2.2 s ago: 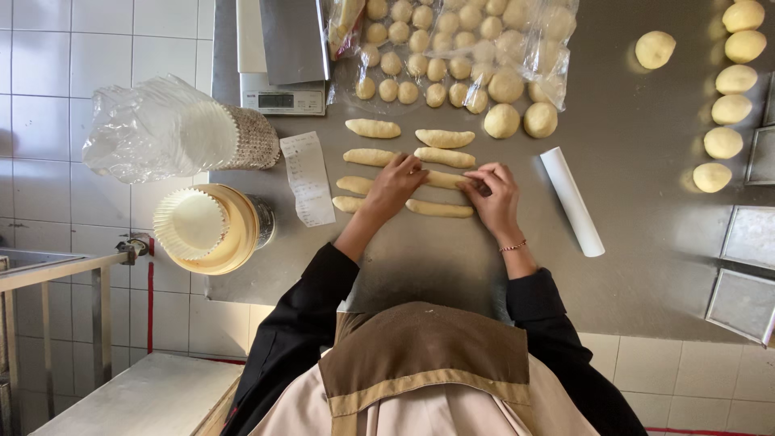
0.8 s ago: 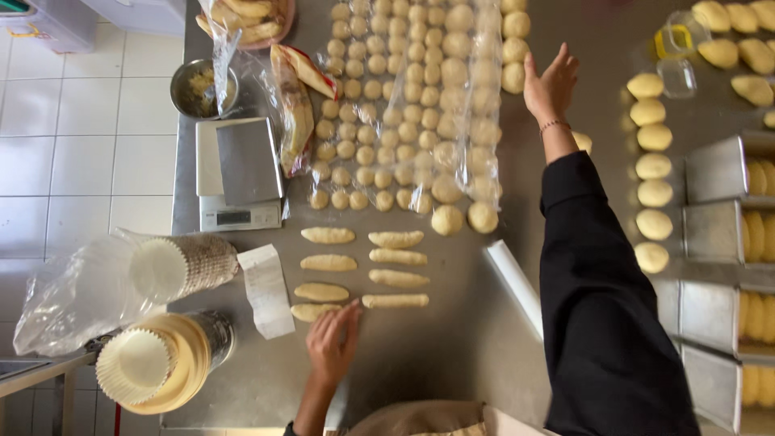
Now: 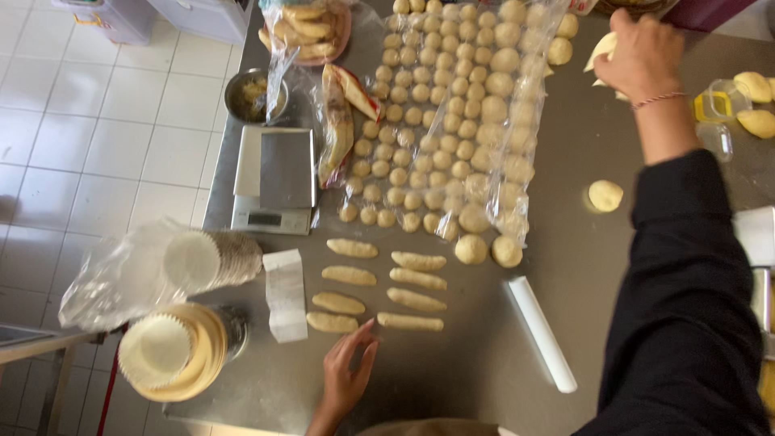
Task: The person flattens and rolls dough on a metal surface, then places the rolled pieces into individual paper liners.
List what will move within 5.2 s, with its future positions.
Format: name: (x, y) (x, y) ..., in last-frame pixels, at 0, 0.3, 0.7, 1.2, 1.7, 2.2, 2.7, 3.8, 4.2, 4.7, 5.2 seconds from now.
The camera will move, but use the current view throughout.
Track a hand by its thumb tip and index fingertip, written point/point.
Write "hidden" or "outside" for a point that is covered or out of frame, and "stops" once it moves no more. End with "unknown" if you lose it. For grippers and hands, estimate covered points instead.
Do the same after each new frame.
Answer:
white rolling pin: (541, 334) (541, 334) (541, 334) (541, 334) (541, 334) (541, 334) (541, 334) (541, 334) (541, 334) (473, 377) (353, 398)
piece of pale dough: (603, 58) (424, 347) (381, 388) (338, 384) (362, 370) (385, 357) (385, 357) (385, 357) (393, 372) (351, 419) (355, 398)
piece of pale dough: hidden (438, 351) (400, 389) (426, 386) (481, 413) (451, 379) (461, 368) (461, 360) (459, 378) stops
piece of pale dough: hidden (461, 352) (426, 386) (485, 391) (508, 420) (590, 412) (500, 331) stops
piece of pale dough: hidden hidden hidden hidden hidden hidden hidden (590, 295) (525, 408) stops
left hand: (373, 345)/(370, 322) (381, 392)/(368, 347) outside/(372, 384) (334, 429)/(331, 402) outside/(412, 387) (462, 409)/(465, 373) (481, 399)/(480, 371) (465, 384)/(470, 352) (414, 414)/(401, 371) outside/(346, 412) (343, 380)/(339, 351)
right hand: (602, 59)/(618, 37) (432, 386)/(428, 345) outside/(401, 381) (483, 432)/(480, 406) outside outside/(595, 421) (551, 282)/(552, 248) (615, 324)/(612, 305) (538, 416)/(560, 385) (477, 416)/(492, 399) (354, 387)/(368, 358)

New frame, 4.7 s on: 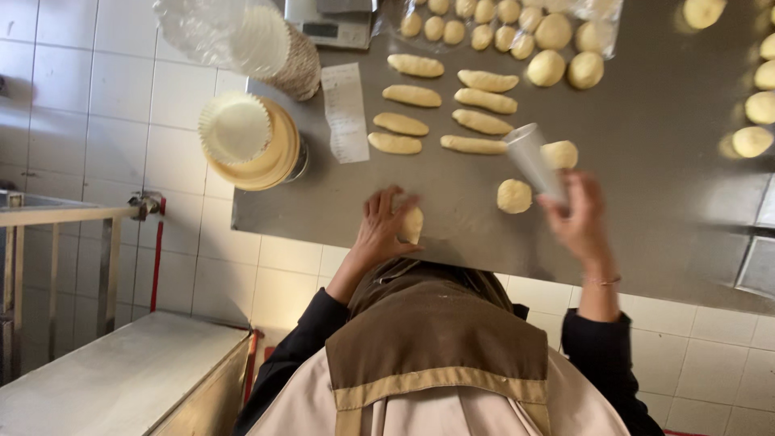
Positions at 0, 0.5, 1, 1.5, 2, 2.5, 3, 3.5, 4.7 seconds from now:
white rolling pin: (538, 167) (413, 203) (400, 210) (468, 240) (605, 206) (496, 228) (487, 173) (483, 245) (600, 222)
piece of pale dough: (411, 224) (417, 206) (406, 200) (401, 210) stops
piece of pale dough: (515, 196) (515, 196) (515, 196) (515, 196) (501, 215) (483, 214) (470, 197) (472, 211) (469, 209)
left hand: (421, 247)/(413, 199) (404, 181)/(402, 149) (397, 209)/(375, 171) (449, 243)/(425, 227) (499, 231)/(502, 203) (488, 239)/(479, 196) (477, 132)/(470, 93) (456, 252)/(448, 222) (577, 226)/(555, 185)
right hand: (542, 199)/(559, 179) (415, 189)/(428, 162) (409, 200)/(434, 168) (485, 249)/(499, 239) (596, 228)/(622, 219) (506, 245)/(505, 215) (516, 135)/(533, 104) (498, 252)/(504, 226) (601, 221)/(617, 183)

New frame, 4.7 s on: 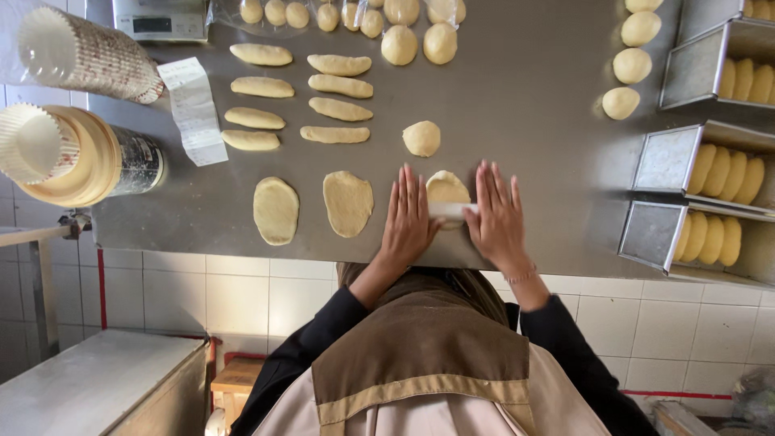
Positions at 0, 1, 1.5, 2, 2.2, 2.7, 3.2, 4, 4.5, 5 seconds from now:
white rolling pin: (451, 211) (454, 253) (531, 180) (543, 122) (516, 127) (499, 91) (487, 160) (563, 124) stops
piece of pale dough: (276, 211) (276, 211) (276, 211) (276, 211) (276, 211) (276, 211) (276, 211) (299, 223) (287, 244) (277, 210)
piece of pale dough: (421, 138) (421, 138) (446, 137) (510, 118) (515, 108) (500, 101) (491, 124) stops
piece of pale dough: (447, 196) (464, 208) stops
left hand: (442, 214)/(416, 175) (431, 264)/(426, 235) (457, 150)/(438, 113) (503, 148)/(484, 75) (512, 119)/(507, 73) (507, 68)/(498, 15) (466, 157)/(486, 128) (290, 210)/(286, 195) (235, 250)/(237, 235) (228, 215)/(222, 198)
right hand: (463, 207)/(479, 168) (478, 257)/(480, 234) (529, 195)/(548, 194) (556, 130)/(580, 117) (516, 133)/(537, 113) (522, 51)/(528, 16) (512, 166)/(524, 142) (374, 207)/(384, 173) (286, 249)/(287, 237) (281, 213)/(284, 191)

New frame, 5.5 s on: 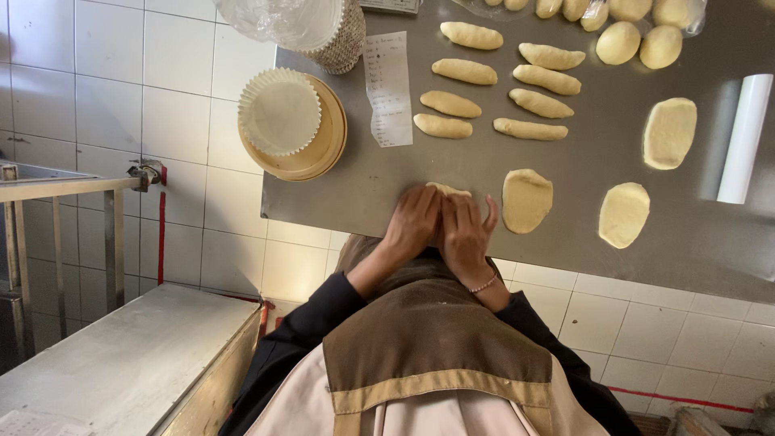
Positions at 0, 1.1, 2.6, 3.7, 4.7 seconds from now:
piece of pale dough: (447, 194) (441, 201) (442, 209) (433, 243) (603, 79)
left hand: (436, 214)/(440, 197) (434, 223)/(433, 200) (433, 243)/(438, 218) (419, 249)/(431, 221) (601, 78)/(602, 64)
right hand: (445, 208)/(444, 196) (440, 222)/(448, 202) (437, 234)/(447, 215) (430, 251)/(437, 214) (633, 80)/(652, 72)

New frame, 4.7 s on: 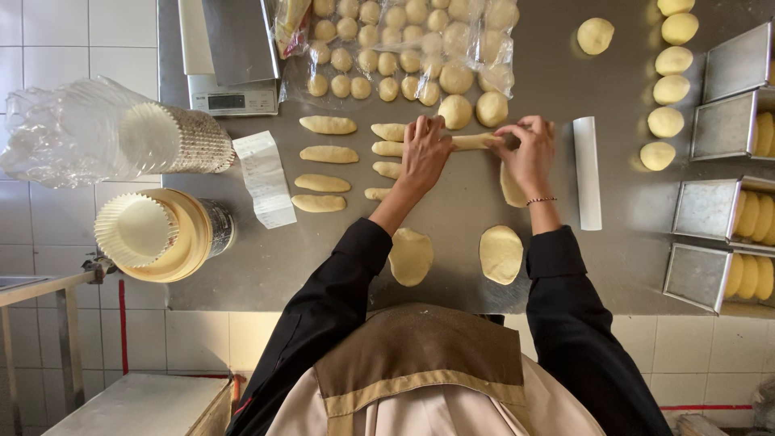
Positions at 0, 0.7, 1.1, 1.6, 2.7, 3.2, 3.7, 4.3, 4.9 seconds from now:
piece of pale dough: (411, 256) (422, 258) (422, 274) (400, 300) hidden (372, 259) (372, 260) (378, 260) (379, 265)
left hand: (454, 149)/(448, 138) (423, 241)/(421, 228) (424, 267)/(436, 249) (394, 327)/(405, 306) (372, 261)/(375, 244) (363, 277)/(357, 259) (369, 287)/(355, 261) (369, 293)/(370, 270) (368, 300)/(370, 277)
right hand: (489, 144)/(503, 136) (456, 268)/(460, 255) (425, 293)/(458, 265) (407, 320)/(397, 285) (382, 259)/(379, 244) (380, 281)/(387, 260) (373, 284)/(382, 263) (373, 293)/(376, 273) (373, 299)/(376, 278)

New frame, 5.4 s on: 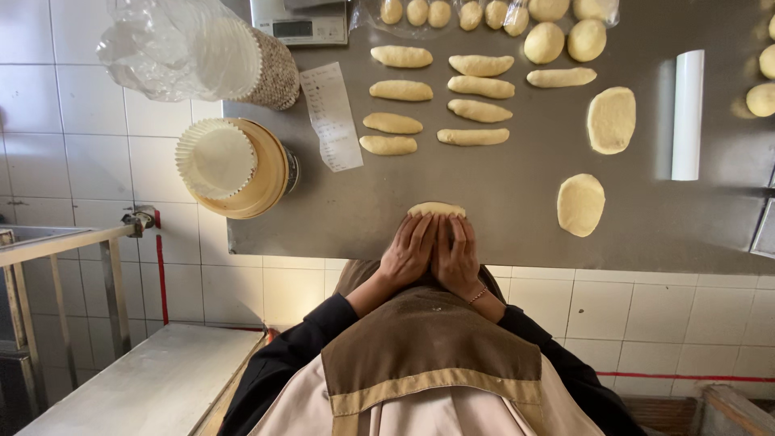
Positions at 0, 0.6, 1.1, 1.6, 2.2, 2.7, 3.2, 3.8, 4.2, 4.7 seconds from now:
piece of pale dough: (436, 211) (438, 222) (438, 238) (539, 161) (564, 97) (554, 108) stops
piece of pale dough: (580, 205) (580, 205) (580, 205) (580, 205) (580, 205) (585, 202) (597, 238) (460, 184) (425, 212) (426, 211)
left hand: (427, 244)/(432, 220) (436, 246)/(422, 212) (427, 249)/(431, 218) (515, 170)/(522, 148) (548, 96)/(550, 73) (596, 191)/(611, 167) (613, 241)/(618, 236) (425, 191)/(427, 174) (399, 214)/(395, 192) (419, 238)/(420, 216)
right hand: (432, 240)/(443, 218) (437, 242)/(455, 213) (440, 250)/(447, 208) (549, 167)/(554, 145) (582, 106)/(602, 85) (653, 213)/(659, 207) (566, 248)/(597, 217) (489, 204)/(494, 198) (456, 207)/(457, 187) (428, 240)/(431, 219)

